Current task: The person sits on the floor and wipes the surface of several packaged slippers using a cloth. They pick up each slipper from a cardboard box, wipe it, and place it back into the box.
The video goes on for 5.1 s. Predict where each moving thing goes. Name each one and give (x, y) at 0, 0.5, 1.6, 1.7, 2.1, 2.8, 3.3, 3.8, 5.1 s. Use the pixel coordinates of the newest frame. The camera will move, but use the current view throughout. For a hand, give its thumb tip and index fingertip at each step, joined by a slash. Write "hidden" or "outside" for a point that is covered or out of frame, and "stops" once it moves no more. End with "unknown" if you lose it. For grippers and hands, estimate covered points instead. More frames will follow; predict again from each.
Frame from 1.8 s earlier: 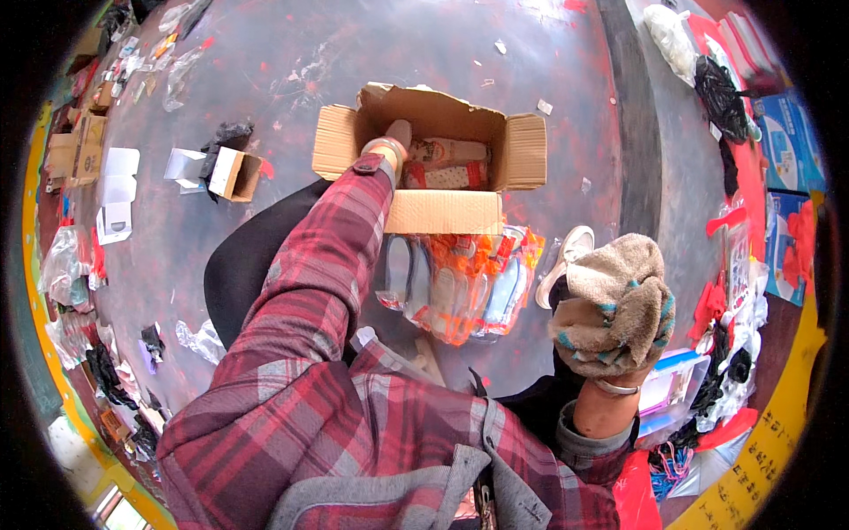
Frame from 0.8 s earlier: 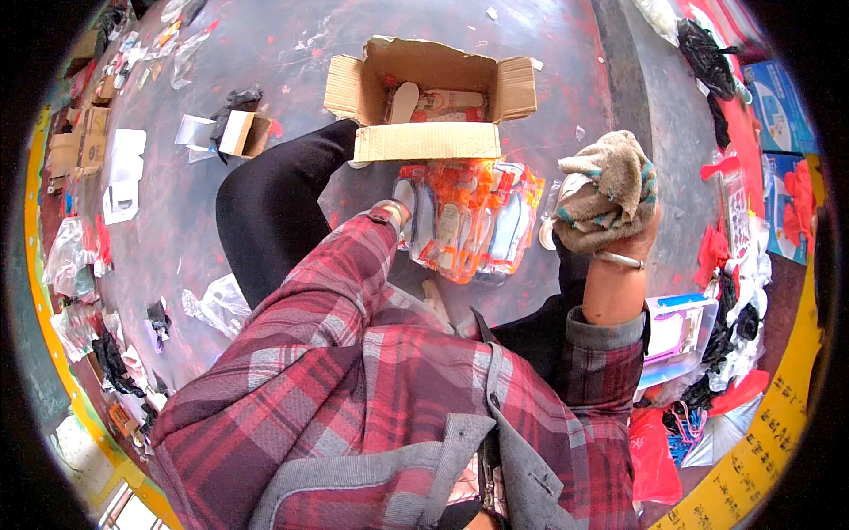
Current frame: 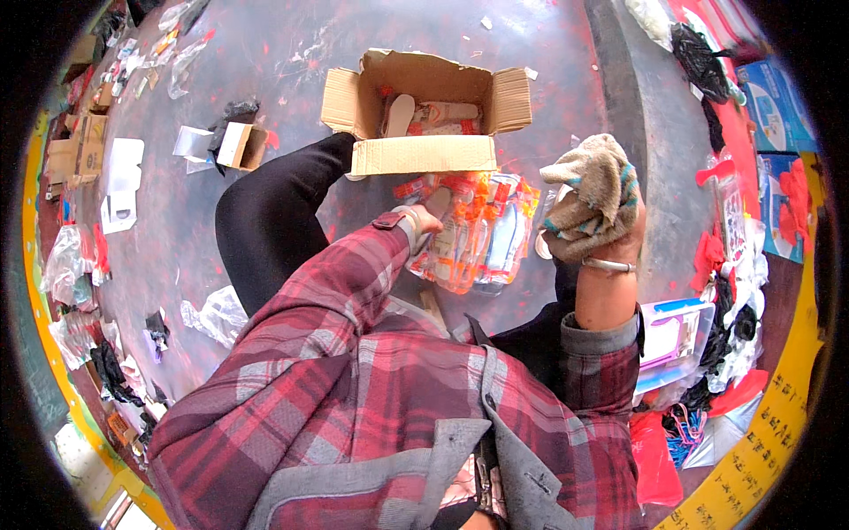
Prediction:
beige cloth with teal stripes: (589, 196) (613, 186) (626, 165) (634, 176) (638, 187) (501, 157) (435, 255) (439, 258) (454, 256)
blue-edged gray insoles in red-topped packet: (431, 212) (486, 169) (533, 223) (528, 227) (502, 217) (482, 216) (414, 133) (395, 58) (436, 110)
left hand: (432, 230)/(425, 218) (439, 116)/(504, 138) (518, 193)/(539, 189) (514, 203)/(527, 184) (505, 195)/(513, 183) (467, 139)/(504, 144) (383, 92)/(424, 86) (391, 59)/(392, 43) (413, 110)/(416, 100)
right hand: (626, 166)/(603, 145) (648, 177)/(635, 142) (643, 159)/(649, 138) (658, 164)/(661, 144) (677, 178)/(663, 149) (508, 191)/(497, 167) (466, 281)/(438, 276) (468, 279)/(447, 269) (481, 277)/(458, 262)

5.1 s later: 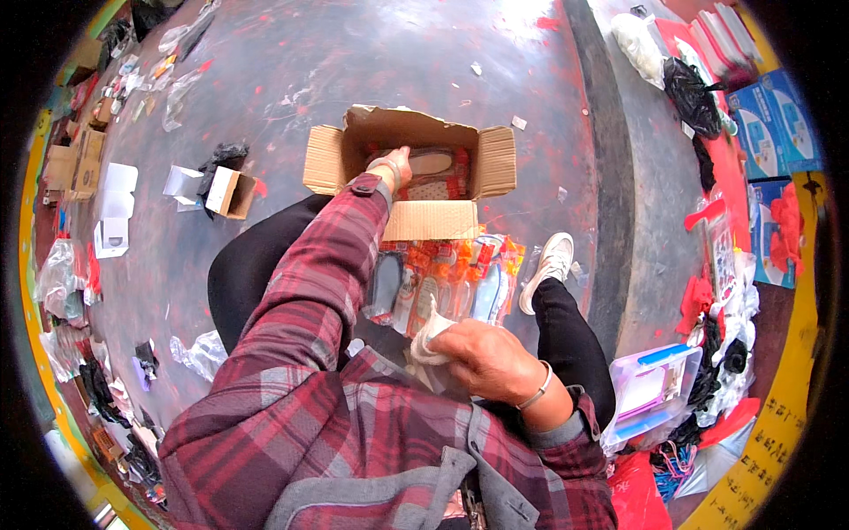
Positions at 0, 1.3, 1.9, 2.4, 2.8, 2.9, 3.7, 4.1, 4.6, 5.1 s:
beige cloth with teal stripes: (430, 341) (467, 326) (514, 316) (393, 466) (467, 465) (490, 443) (509, 356) (466, 359) (557, 393) (624, 344)
left hand: (401, 164)/(404, 153) (427, 163)/(428, 158) (445, 265)/(466, 265) (345, 507)/(357, 496) (402, 196)/(422, 220) (432, 244)/(456, 290) (427, 328)/(439, 320) (416, 336)/(415, 328) (510, 447)/(523, 447) (466, 332)/(477, 328)
right hand: (456, 361)/(434, 347) (481, 323)/(463, 303) (597, 311)/(584, 290) (491, 500)/(519, 397) (546, 482)/(552, 436) (570, 450)/(582, 398) (577, 358)/(594, 324) (532, 375)/(534, 344) (571, 365)/(588, 319) (610, 351)/(625, 319)

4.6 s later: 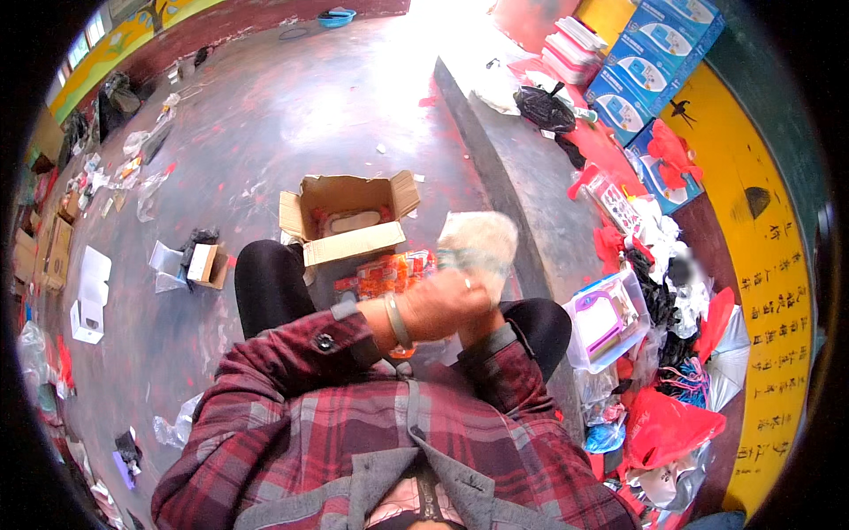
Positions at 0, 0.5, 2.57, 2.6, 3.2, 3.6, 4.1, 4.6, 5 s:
beige cloth with teal stripes: (475, 252) (515, 232) (512, 248) (511, 247) (495, 240) (421, 247) (451, 225) (482, 229) (489, 228)
blue-edged gray insoles in red-topped packet: hidden hidden (387, 295) (388, 291) (406, 216) (403, 186) (422, 215) (439, 234) (423, 231)
left hand: (468, 308)/(477, 303) (411, 272)/(417, 267) (399, 313)/(384, 311) (400, 310)/(385, 308) (392, 217)/(428, 219) (393, 203)/(428, 207) (424, 231)/(449, 235) (427, 230)/(452, 232) (419, 228)/(422, 214)
right hand: (472, 230)/(474, 214) (508, 238)/(507, 218) (514, 271)/(520, 252) (513, 270)/(518, 251) (477, 277)/(477, 251) (404, 261)/(398, 234) (424, 241)/(427, 213) (469, 201)/(461, 201) (482, 209)/(479, 201)

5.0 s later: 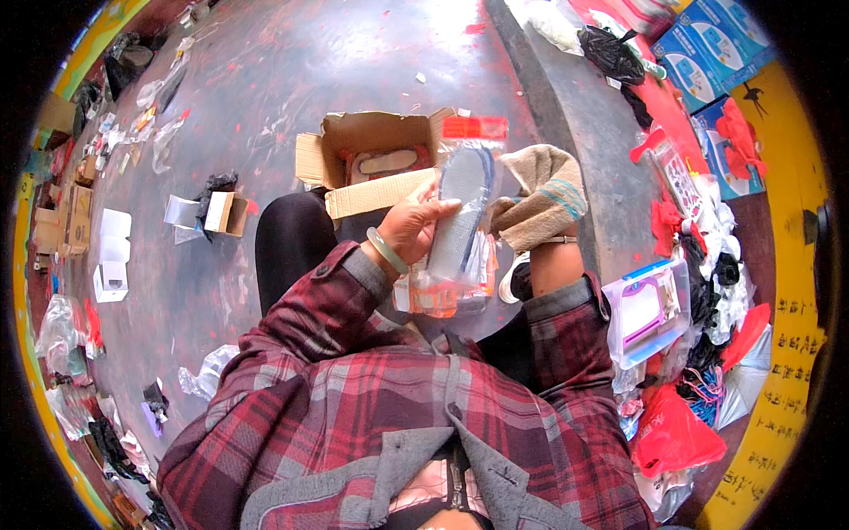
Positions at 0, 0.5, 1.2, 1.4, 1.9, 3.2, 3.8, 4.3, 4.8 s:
beige cloth with teal stripes: (543, 197) (507, 175) (421, 242) (467, 234) (510, 215) (561, 200) (546, 204) (541, 197) (545, 196)
blue-edged gray insoles in red-topped packet: (460, 205) (454, 219) (380, 168) (346, 160) (366, 121) (381, 159) stops
left hand: (455, 199)/(461, 176) (448, 189)/(476, 189) (358, 159)/(381, 150) (318, 134)/(329, 122) (357, 127)/(365, 119) (426, 225)/(425, 223) (415, 284)/(404, 279) (410, 273)/(400, 266) (402, 260)/(397, 259)
right hand: (536, 174)/(533, 162) (482, 172)/(482, 151) (393, 239)/(373, 226) (468, 216)/(461, 193) (506, 195)/(503, 184) (594, 182)/(570, 168) (583, 181)/(559, 168) (578, 173)/(556, 161) (568, 166)/(547, 161)

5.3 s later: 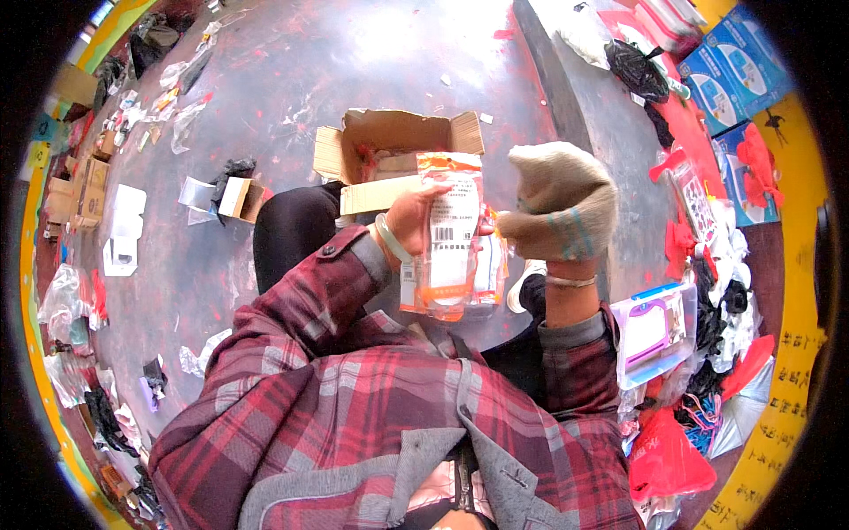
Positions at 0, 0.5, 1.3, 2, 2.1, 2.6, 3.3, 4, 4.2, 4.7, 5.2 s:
beige cloth with teal stripes: (560, 203) (454, 241) (517, 218) (483, 217) (512, 208) (470, 176) (415, 257) (428, 245) (436, 247) (586, 219) (583, 217)
white insoles in orange packet: (450, 228) (469, 190) (439, 186) (450, 186) (449, 192) (452, 189) (338, 137) (409, 152) stops
left hand: (450, 182)/(479, 196) (459, 178)/(494, 191) (418, 141)/(455, 139) (432, 153)/(479, 156) (432, 154)/(476, 156) (437, 153)/(479, 155) (332, 141)/(335, 137) (394, 156)/(397, 156) (387, 139)/(392, 139) (434, 253)/(423, 252) (433, 300)/(427, 297)
right hand: (532, 206)/(563, 164) (442, 264)/(441, 220) (512, 185)/(490, 181) (485, 202)/(473, 194) (543, 182)/(511, 174) (448, 201)/(460, 175) (425, 273)/(433, 272) (432, 259)/(437, 259) (450, 248)/(440, 252) (617, 183)/(605, 199) (615, 172)/(608, 204)

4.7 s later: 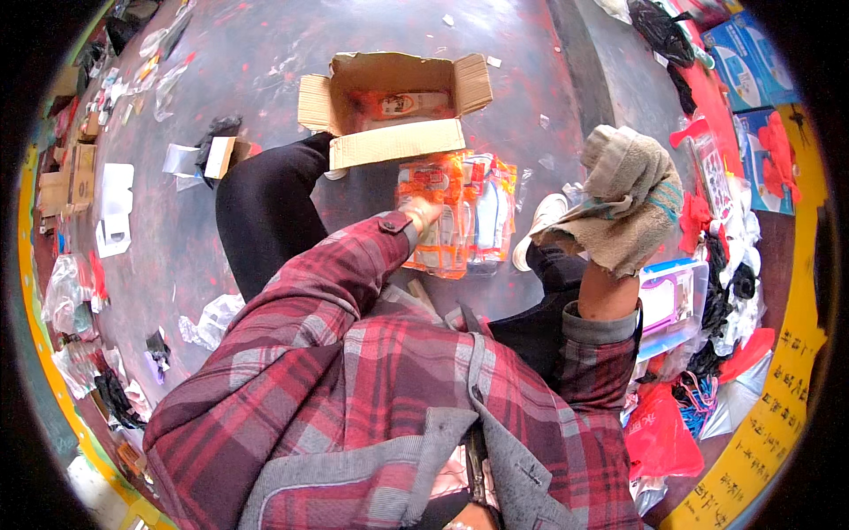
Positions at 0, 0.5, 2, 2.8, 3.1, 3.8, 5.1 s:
beige cloth with teal stripes: (618, 199) (617, 197) (494, 144) (483, 228) (494, 185) (510, 184) (433, 217)
white insoles in orange packet: (424, 223) (432, 223) (463, 197) (433, 126) (449, 151) (470, 131) (380, 85)
left hand: (441, 206)/(430, 203) (438, 252)/(432, 248) (465, 135)/(499, 139) (415, 96)/(458, 95) (438, 100)/(471, 109) (457, 118)/(479, 118) (357, 66)/(376, 60)
right hand: (659, 165)/(643, 181) (659, 153)/(647, 188) (466, 174)/(470, 136) (523, 207)/(485, 185) (493, 165)/(486, 143) (525, 149)/(514, 136) (435, 240)/(432, 232)

